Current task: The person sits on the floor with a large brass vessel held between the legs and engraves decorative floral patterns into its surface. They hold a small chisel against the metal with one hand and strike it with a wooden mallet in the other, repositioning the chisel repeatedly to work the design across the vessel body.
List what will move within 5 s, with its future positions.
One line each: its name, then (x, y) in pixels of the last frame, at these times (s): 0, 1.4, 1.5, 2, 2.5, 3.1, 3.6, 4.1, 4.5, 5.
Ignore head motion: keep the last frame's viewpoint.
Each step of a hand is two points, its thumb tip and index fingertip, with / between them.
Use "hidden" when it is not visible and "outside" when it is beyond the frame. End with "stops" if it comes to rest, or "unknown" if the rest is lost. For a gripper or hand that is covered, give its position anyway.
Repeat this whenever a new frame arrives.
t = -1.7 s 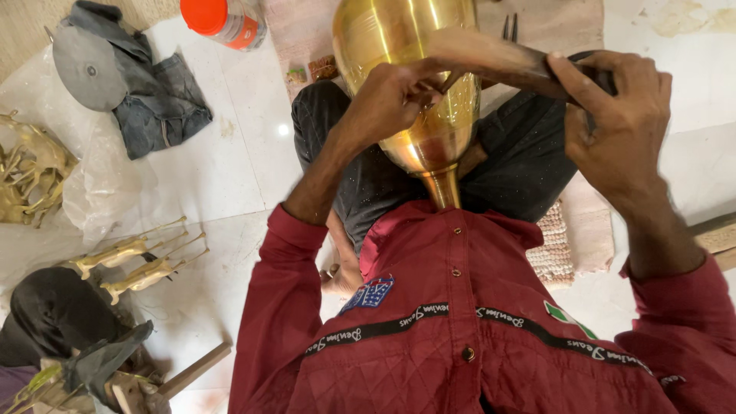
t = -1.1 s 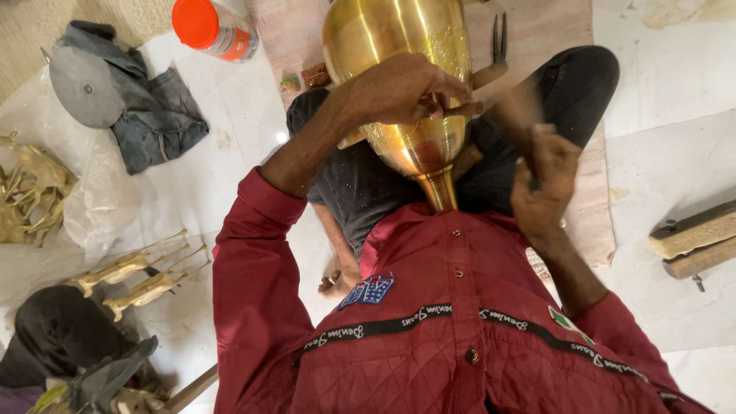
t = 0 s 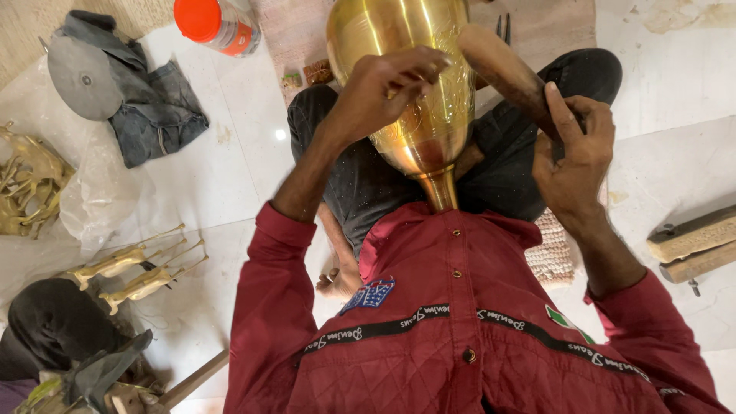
wooden mallet stick: (523, 87) (517, 17) (466, 29) (471, 36) (489, 66) (468, 26) (435, 25) (439, 44) (520, 51) (505, 90)
small metal chisel: (423, 76) (424, 73) (424, 71) (423, 77) (418, 82) (420, 81) (407, 87) (409, 90) (432, 83) (446, 97)
left hand: (419, 87)/(440, 59) (419, 87)/(423, 46) (416, 87)/(419, 46) (419, 95)/(420, 58) (419, 99)/(417, 56) (416, 97)/(415, 55) (414, 102)/(398, 65) (417, 102)/(404, 68) (414, 102)/(431, 61) (419, 108)/(453, 74)
right hand: (543, 134)/(549, 95) (524, 42)/outside (537, 55)/(494, 24) (523, 57)/(494, 33) (532, 100)/(514, 65) (523, 56)/(492, 21) (515, 49)/(468, 24) (516, 58)/(468, 39) (544, 101)/(554, 39) (538, 134)/(531, 96)

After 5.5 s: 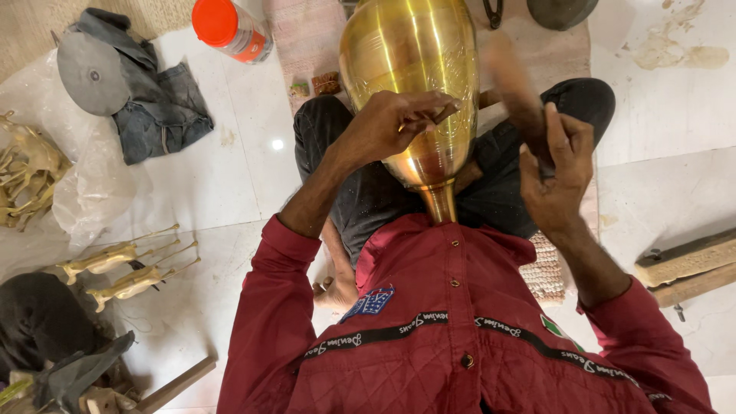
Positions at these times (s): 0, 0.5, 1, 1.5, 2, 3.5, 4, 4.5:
wooden mallet stick: (524, 108) (487, 104) (499, 95) (495, 88) (488, 67) (484, 90) (502, 80) (462, 76)
small metal chisel: (440, 116) (435, 117) (425, 109) (426, 108) (426, 116) (420, 125) (432, 129) (420, 125)
left hand: (425, 126)/(450, 96) (427, 126)/(442, 100) (418, 121)/(429, 89) (423, 124)/(428, 88) (421, 130)/(432, 99) (419, 139)/(422, 111) (422, 139)/(435, 112) (418, 137)/(418, 106)
right hand: (532, 147)/(552, 105) (526, 143)/(514, 106) (547, 135)/(527, 92) (537, 126)/(517, 83) (529, 102)/(517, 56) (534, 101)/(503, 76) (542, 113)/(534, 68) (508, 104)/(488, 62)

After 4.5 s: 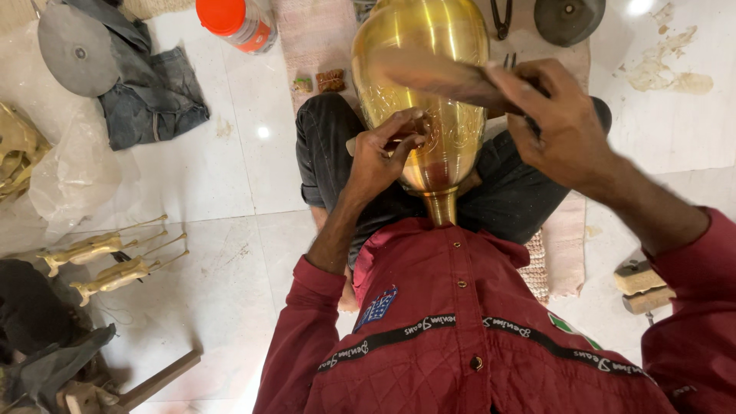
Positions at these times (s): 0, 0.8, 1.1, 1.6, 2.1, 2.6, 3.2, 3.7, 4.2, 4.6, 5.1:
wooden mallet stick: (469, 84) (456, 94) (461, 80) (431, 104) (460, 91) (495, 111) (491, 104) (514, 90) (494, 114) (505, 143) (501, 138)
small metal chisel: (421, 128) (394, 139) (397, 139) (398, 141) (416, 129) (425, 125) (427, 125) (427, 121) (372, 103) (311, 53) (342, 11)
left hand: (418, 140)/(420, 109) (405, 148)/(378, 125) (406, 147)/(388, 134) (409, 147)/(380, 128) (417, 138)/(411, 114) (422, 135)/(433, 108) (422, 137)/(431, 110) (418, 133)/(423, 99) (375, 106)/(364, 97) (313, 38)/(323, 35) outside/(358, 12)
right hand: (511, 115)/(497, 73) (481, 108)/(441, 91) (491, 95)/(454, 73) (454, 121)/(410, 102) (512, 104)/(480, 79) (539, 147)/(517, 107) (517, 126)/(515, 95) (522, 125)/(540, 73) (523, 148)/(522, 105) (475, 137)/(476, 134) (468, 132)/(469, 132)

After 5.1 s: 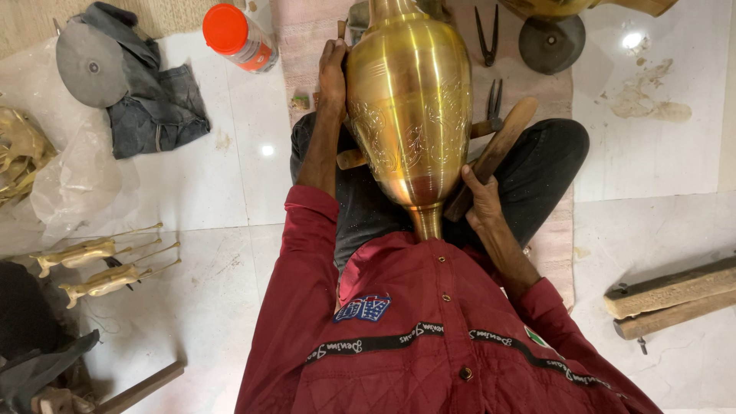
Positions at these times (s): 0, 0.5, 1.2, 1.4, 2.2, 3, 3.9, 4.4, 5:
wooden mallet stick: (490, 159) (493, 161) (499, 117) (494, 98) (456, 74) (437, 77) (476, 74) (485, 77) (491, 68)
small metal chisel: (340, 37) (346, 36) (391, 110) (392, 113) (397, 120) (397, 114) (409, 108) (415, 108) (425, 106)
left hand: (340, 16)/(355, 38) (349, 14)/(364, 26) (408, 119)/(391, 99) (405, 121)/(380, 99) (404, 120)/(380, 98) (412, 117)/(394, 95) (419, 118)/(409, 93) (423, 119)/(417, 92) (422, 120)/(423, 83)
right hand: (458, 153)/(459, 153) (457, 158)/(461, 157) (522, 150)/(526, 102) (532, 127)/(521, 95) (465, 92)/(429, 73) (468, 93)/(433, 70) (515, 86)/(474, 59) (527, 93)/(491, 67) (534, 109)/(509, 76)

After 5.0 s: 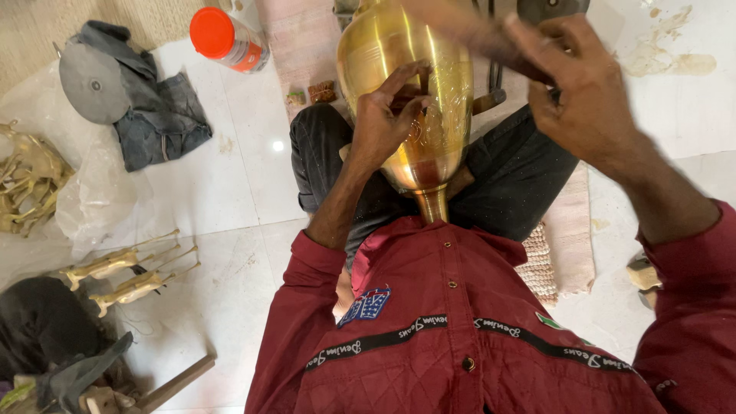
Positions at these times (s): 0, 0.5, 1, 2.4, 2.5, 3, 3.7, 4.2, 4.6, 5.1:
wooden mallet stick: (489, 40) (492, 64) (514, 81) (488, 54) (504, 56) (432, 35) (495, 53) (527, 96) (511, 141) (503, 144)
small metal chisel: (424, 87) (435, 88) (445, 92) (394, 93) (394, 93) (397, 95) (423, 81) (449, 89) (458, 112) (462, 112)
left hand: (422, 102)/(420, 64) (427, 104)/(435, 68) (434, 110)/(449, 75) (405, 99)/(385, 69) (404, 101)/(381, 72) (409, 102)/(385, 75) (425, 93)/(419, 55) (425, 92)/(460, 67) (438, 110)/(473, 102) (444, 115)/(473, 99)
right hand: (538, 79)/(508, 46) (545, 97)/(527, 51) (547, 119)/(541, 75) (542, 74)/(514, 47) (543, 65)/(506, 41) (508, 48)/(460, 30) (571, 78)/(526, 39) (551, 137)/(553, 91) (522, 181)/(548, 145) (508, 186)/(520, 144)

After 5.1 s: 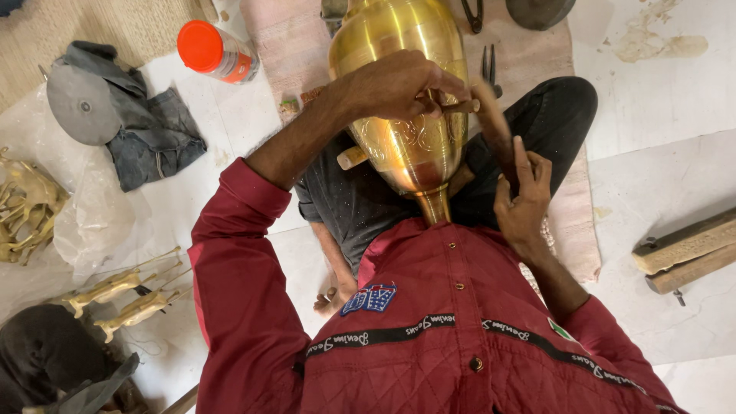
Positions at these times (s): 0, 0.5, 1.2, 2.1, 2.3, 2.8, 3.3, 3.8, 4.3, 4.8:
wooden mallet stick: (499, 138) (531, 127) (499, 11) (480, 36) (424, 24) (465, 39) (497, 40) (470, 33) (532, 34) (521, 72)
small metal chisel: (457, 108) (456, 107) (415, 80) (388, 95) (389, 96) (400, 90) (395, 90) (405, 85) (415, 76) (432, 81)
left hand: (438, 113)/(467, 95) (430, 104)/(467, 91) (414, 97)/(411, 60) (400, 101)/(374, 80) (400, 100)/(376, 80) (407, 93)/(390, 67) (406, 97)/(382, 65) (411, 96)/(395, 58) (415, 91)/(411, 51) (420, 93)/(443, 58)
right hand: (507, 179)/(517, 137) (530, 157)/(555, 121) (554, 39)/(505, 14) (510, 40)/(485, 19) (502, 46)/(452, 11) (533, 44)/(489, 25) (544, 49)/(508, 28) (528, 47)/(490, 15) (565, 69)/(536, 32) (558, 107)/(552, 53)

